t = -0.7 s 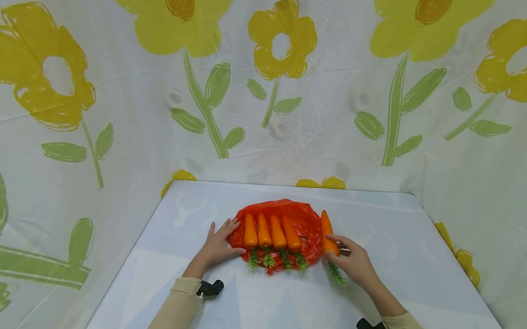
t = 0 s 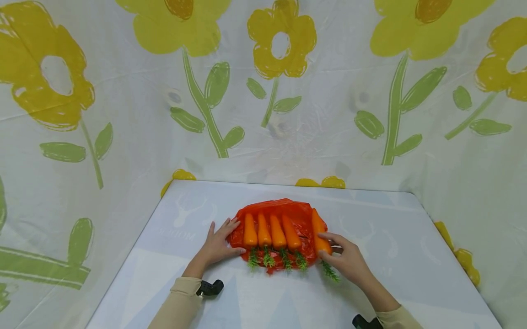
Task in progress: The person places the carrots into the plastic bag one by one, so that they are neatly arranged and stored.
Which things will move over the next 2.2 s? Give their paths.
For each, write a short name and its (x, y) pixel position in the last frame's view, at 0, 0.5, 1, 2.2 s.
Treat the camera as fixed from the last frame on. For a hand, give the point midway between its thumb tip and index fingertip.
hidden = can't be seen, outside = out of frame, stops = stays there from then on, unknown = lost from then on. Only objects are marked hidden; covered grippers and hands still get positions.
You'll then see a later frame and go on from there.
orange carrot with green leaves: (320, 237) (314, 236) (309, 234) (304, 233)
right hand: (316, 245) (311, 244) (304, 239) (302, 239)

